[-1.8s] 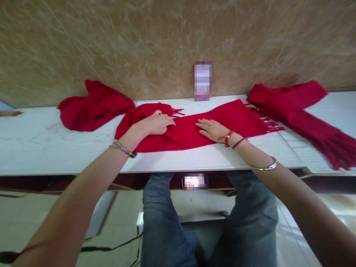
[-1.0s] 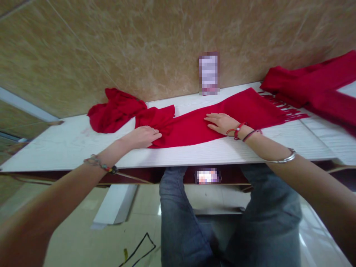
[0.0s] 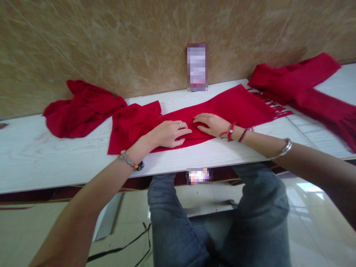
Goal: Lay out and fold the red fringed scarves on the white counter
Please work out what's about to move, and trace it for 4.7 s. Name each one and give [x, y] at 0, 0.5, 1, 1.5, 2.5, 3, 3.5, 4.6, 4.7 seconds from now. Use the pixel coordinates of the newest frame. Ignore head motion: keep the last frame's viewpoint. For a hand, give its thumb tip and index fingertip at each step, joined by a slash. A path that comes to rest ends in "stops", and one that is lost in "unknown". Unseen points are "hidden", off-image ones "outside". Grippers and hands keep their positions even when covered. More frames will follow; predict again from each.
right hand: [197, 127]/[191, 124] [200, 145]/[194, 137] [208, 140]/[196, 138] [209, 134]/[194, 130] [208, 129]/[204, 134] [204, 130]/[202, 134] [209, 131]/[205, 135] stops

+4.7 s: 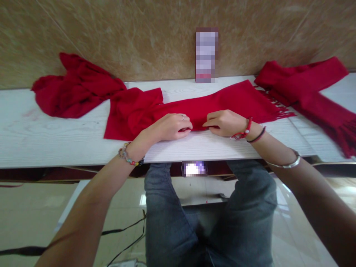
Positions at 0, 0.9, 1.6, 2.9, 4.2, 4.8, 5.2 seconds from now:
left hand: [190, 130]/[190, 132] [194, 137]/[199, 132] [192, 130]/[197, 121] [187, 127]/[193, 119] [186, 125]/[192, 124] [190, 137]/[197, 138] [189, 128]/[195, 127]
right hand: [210, 127]/[204, 129] [210, 127]/[201, 131] [210, 127]/[201, 130] [210, 127]/[202, 131] [204, 122]/[201, 124] [206, 133]/[203, 135] [205, 129]/[202, 131]

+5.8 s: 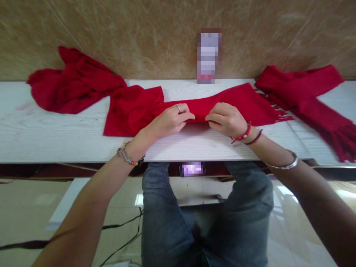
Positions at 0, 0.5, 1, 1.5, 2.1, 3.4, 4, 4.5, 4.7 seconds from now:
red fringed scarf: [199, 109] [197, 113] [188, 114] stops
left hand: [188, 119]/[195, 120] [188, 130]/[194, 132] [193, 141]/[196, 138] [194, 141]/[200, 138] [191, 143]/[199, 136] stops
right hand: [208, 119]/[204, 123] [209, 128]/[206, 133] [207, 124]/[206, 128] [202, 116]/[196, 116] [201, 108]/[195, 105] [192, 113]/[189, 105] [195, 107]/[195, 96] [194, 110]/[189, 104] [201, 103]/[194, 100]

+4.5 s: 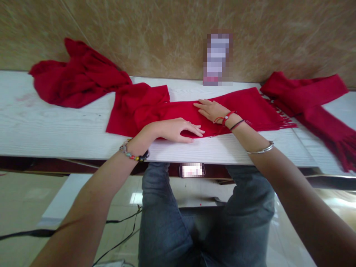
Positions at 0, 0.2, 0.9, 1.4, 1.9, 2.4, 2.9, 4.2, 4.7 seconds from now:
red fringed scarf: [194, 116] [194, 116] [194, 116] [194, 116] [194, 116] [194, 116] [194, 116] [208, 117] [208, 118]
left hand: [194, 142]/[204, 138] [195, 142]/[203, 138] [193, 143]/[203, 138] [192, 142]/[203, 139] [195, 131]/[200, 132] [194, 135]/[199, 121] [195, 135]/[204, 126] [192, 131]/[196, 131] [195, 132]/[195, 133]
right hand: [199, 111]/[193, 105] [207, 104]/[200, 101] [201, 122]/[192, 114] [202, 112]/[198, 101] [205, 129]/[200, 116] [212, 129]/[203, 124] [215, 137]/[211, 140] [221, 130]/[218, 134] [224, 131]/[220, 135]

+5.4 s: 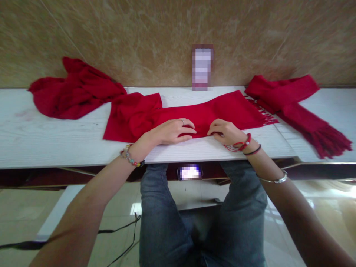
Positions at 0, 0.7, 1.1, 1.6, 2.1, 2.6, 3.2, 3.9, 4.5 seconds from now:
red fringed scarf: [198, 120] [194, 119] [194, 119] [194, 119] [194, 119] [194, 119] [194, 119] [189, 119] [184, 119]
left hand: [191, 137]/[196, 136] [189, 133]/[197, 129] [188, 132]/[196, 127] [187, 130]/[189, 129] [180, 124]/[178, 125] [182, 128]/[180, 125] [179, 127]/[172, 124] unknown
right hand: [215, 133]/[208, 138] [208, 130]/[201, 122] [209, 129]/[201, 121] [206, 129]/[199, 124] [208, 129]/[201, 126] [208, 129]/[202, 124] [197, 133]/[191, 129] [187, 132]/[180, 132] [189, 134]/[183, 129]

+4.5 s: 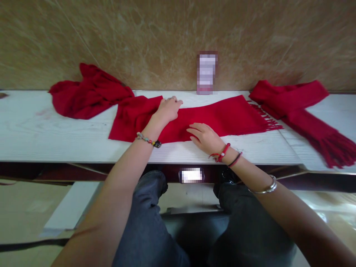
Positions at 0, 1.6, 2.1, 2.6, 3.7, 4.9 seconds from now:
red fringed scarf: [187, 122] hidden hidden [178, 125] [175, 127] [176, 128]

